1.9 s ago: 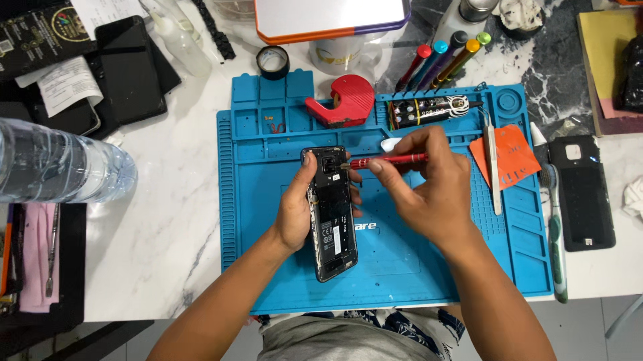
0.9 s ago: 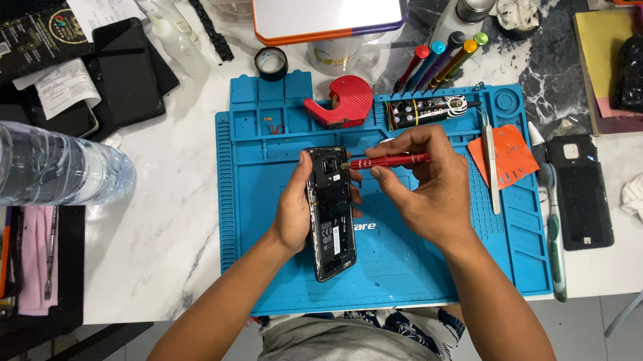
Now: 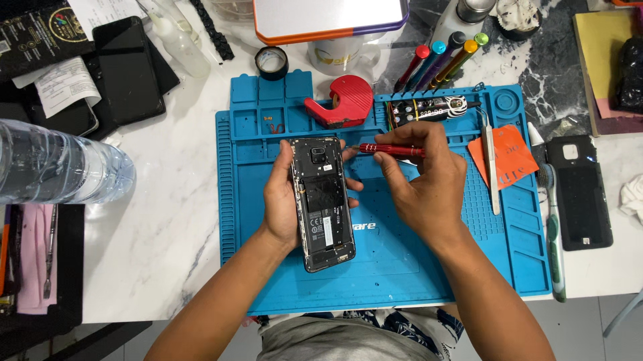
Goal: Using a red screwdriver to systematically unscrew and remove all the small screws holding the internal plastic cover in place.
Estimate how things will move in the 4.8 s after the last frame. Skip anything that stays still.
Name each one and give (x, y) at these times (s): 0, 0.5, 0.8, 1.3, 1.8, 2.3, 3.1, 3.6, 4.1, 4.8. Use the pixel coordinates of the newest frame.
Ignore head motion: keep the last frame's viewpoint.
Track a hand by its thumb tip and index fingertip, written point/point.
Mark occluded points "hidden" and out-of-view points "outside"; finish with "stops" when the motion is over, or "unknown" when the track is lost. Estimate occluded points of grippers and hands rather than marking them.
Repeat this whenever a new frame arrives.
black smartphone with back removed: (323, 204) (322, 204) (321, 201) (320, 196) (321, 191) (323, 193) (322, 190) (327, 198) stops
red precision screwdriver with silver rings: (392, 150) (392, 153) (402, 147) (437, 139) (413, 163) (411, 167) (384, 166) (385, 164) (392, 165) (391, 163)
left hand: (284, 141)/(346, 142) (285, 139)/(349, 142) (282, 137)/(345, 138) (282, 144)/(344, 144) (307, 162)/(351, 138) (339, 192)/(355, 150) (347, 178)/(346, 154) (347, 195)/(353, 165) stops
right hand: (378, 152)/(397, 133) (376, 154)/(392, 133) (388, 150)/(409, 129) (420, 133)/(471, 119) (398, 166)/(445, 142) (395, 168)/(441, 148) (370, 163)/(386, 157) (381, 172)/(379, 150) (384, 157)/(399, 152) (384, 169)/(395, 156)

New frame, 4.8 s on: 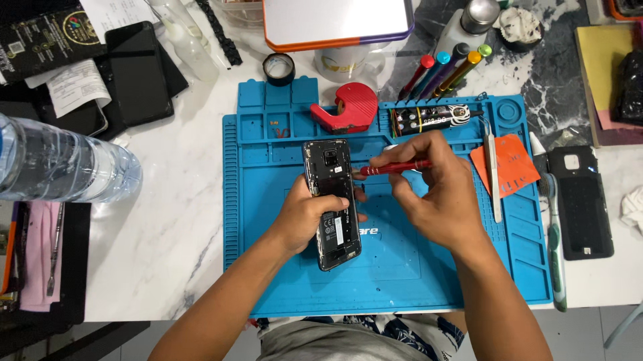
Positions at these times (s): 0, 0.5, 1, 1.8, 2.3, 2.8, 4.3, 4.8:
black smartphone with back removed: (333, 205) (332, 203) (331, 203) (331, 202) (331, 202) (331, 202) (310, 185) (310, 191)
red precision screwdriver with silver rings: (395, 167) (395, 165) (395, 161) (394, 163) (395, 164) (394, 165) (451, 142) (445, 157)
left hand: (351, 203)/(356, 172) (350, 202)/(358, 168) (349, 201)/(358, 168) (349, 203)/(358, 167) (349, 203)/(359, 165) (347, 203)/(356, 165) (279, 156)/(339, 140) (251, 155)/(349, 150)
right hand: (389, 173)/(399, 161) (390, 159)/(409, 156) (379, 164)/(404, 148) (386, 172)/(398, 147) (385, 160)/(406, 153) (381, 170)/(396, 153) (440, 136)/(477, 138) (433, 152)/(477, 147)

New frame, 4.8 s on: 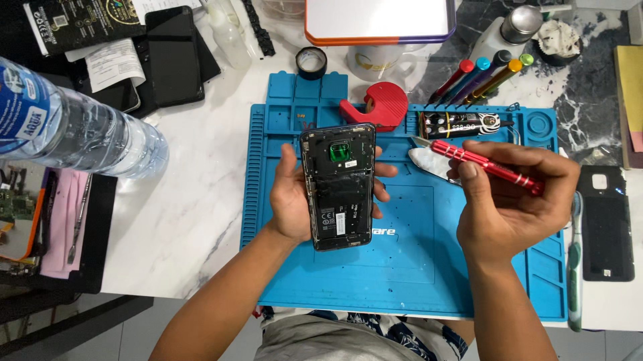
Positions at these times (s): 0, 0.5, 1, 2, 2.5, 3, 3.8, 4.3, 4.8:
black smartphone with back removed: (339, 187) (345, 188) (347, 189) (353, 211) (353, 206) stops
red precision screwdriver with silver rings: (480, 164) (451, 175) (444, 171) (430, 169) (428, 161) (426, 163) (427, 160) (430, 158) (432, 158)
left hand: (285, 146)/(380, 150) (306, 147)/(378, 144) (309, 149)/(380, 148) (347, 168)/(373, 158) (342, 162)/(371, 153) stops
right hand: (469, 158)/(515, 157) (437, 176)/(480, 170) (426, 172)/(467, 167) (419, 163)/(432, 160) (409, 165)/(440, 143) (422, 167)/(432, 158) (427, 157)/(437, 153) (421, 159)/(442, 144) (421, 165)/(440, 145)

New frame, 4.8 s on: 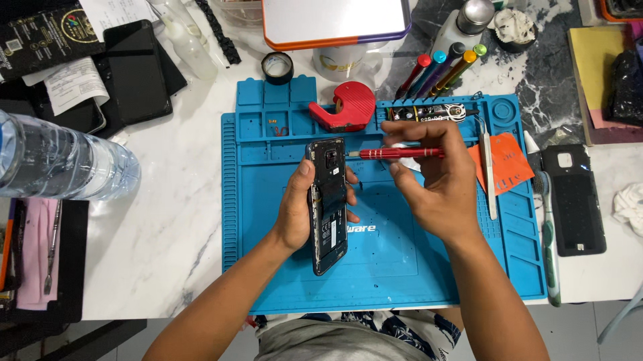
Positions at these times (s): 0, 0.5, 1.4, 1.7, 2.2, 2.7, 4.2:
black smartphone with back removed: (328, 206) (325, 205) (326, 203) (321, 193) (325, 191) (314, 186) (324, 199)
red precision screwdriver with silver rings: (398, 152) (396, 153) (400, 152) (403, 148) (387, 158) (420, 148) (416, 160)
left hand: (311, 162)/(345, 157) (308, 160)/(347, 158) (301, 153)/(351, 163) (291, 145)/(345, 142) (306, 144)/(355, 146) (285, 135)/(343, 139) (288, 156)/(349, 134)
right hand: (389, 160)/(404, 138) (388, 158)/(401, 142) (384, 156)/(407, 139) (386, 150)/(411, 136) (378, 158)/(384, 141) (404, 146)/(431, 134) (404, 157)/(439, 161)

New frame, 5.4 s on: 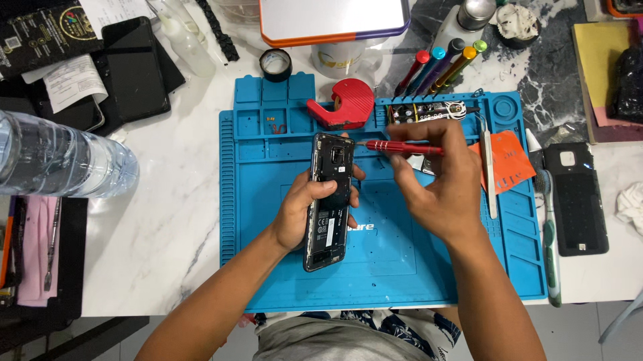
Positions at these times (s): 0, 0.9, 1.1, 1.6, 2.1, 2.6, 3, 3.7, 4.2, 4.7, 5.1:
black smartphone with back removed: (329, 202) (326, 200) (328, 201) (328, 201) (322, 195) (326, 197) (322, 195) (322, 189) (319, 187) (306, 185) (323, 203)
red precision screwdriver with silver rings: (401, 147) (400, 144) (401, 143) (404, 144) (411, 142) (406, 144) (410, 142) (393, 152) (403, 148) (450, 140) (433, 172)
left hand: (336, 185)/(359, 169) (333, 184)/(356, 164) (334, 185)/(356, 165) (334, 187)/(357, 163) (323, 180)/(354, 155) (325, 190)/(362, 157) (320, 187)/(357, 150) (318, 174)/(360, 152) (312, 171)/(356, 141) (293, 166)/(341, 134) (313, 198)/(367, 159)
right hand: (395, 157)/(409, 138) (394, 142)/(416, 132) (389, 146)/(412, 130) (389, 147)/(412, 124) (395, 140)/(425, 122) (390, 145)/(418, 126) (396, 142)/(424, 125) (381, 151)/(398, 132) (389, 146)/(413, 128) (439, 132)/(486, 123) (422, 174)/(476, 161)

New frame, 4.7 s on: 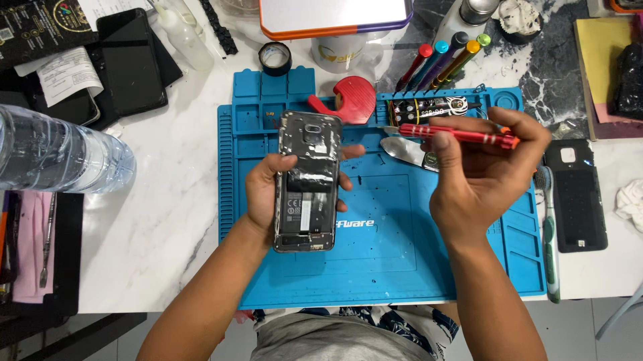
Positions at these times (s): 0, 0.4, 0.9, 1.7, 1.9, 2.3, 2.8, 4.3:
black smartphone with back removed: (307, 182) (324, 200) (328, 205) (325, 210) stops
red precision screwdriver with silver rings: (454, 136) (437, 169) (420, 165) (391, 163) (391, 163) (399, 160) (395, 158) (400, 160)
left hand: (294, 161)/(343, 130) (314, 195)/(369, 156) (323, 203)/(375, 165) (333, 207)/(361, 181) (329, 208)/(360, 186) (324, 222)/(362, 190) stops
right hand: (443, 128)/(492, 119) (427, 170)/(481, 158) (409, 171)/(457, 157) (379, 164)/(404, 160) (381, 165)/(400, 157) (385, 157)/(413, 154) (378, 167)/(407, 140) (383, 160)/(405, 152)

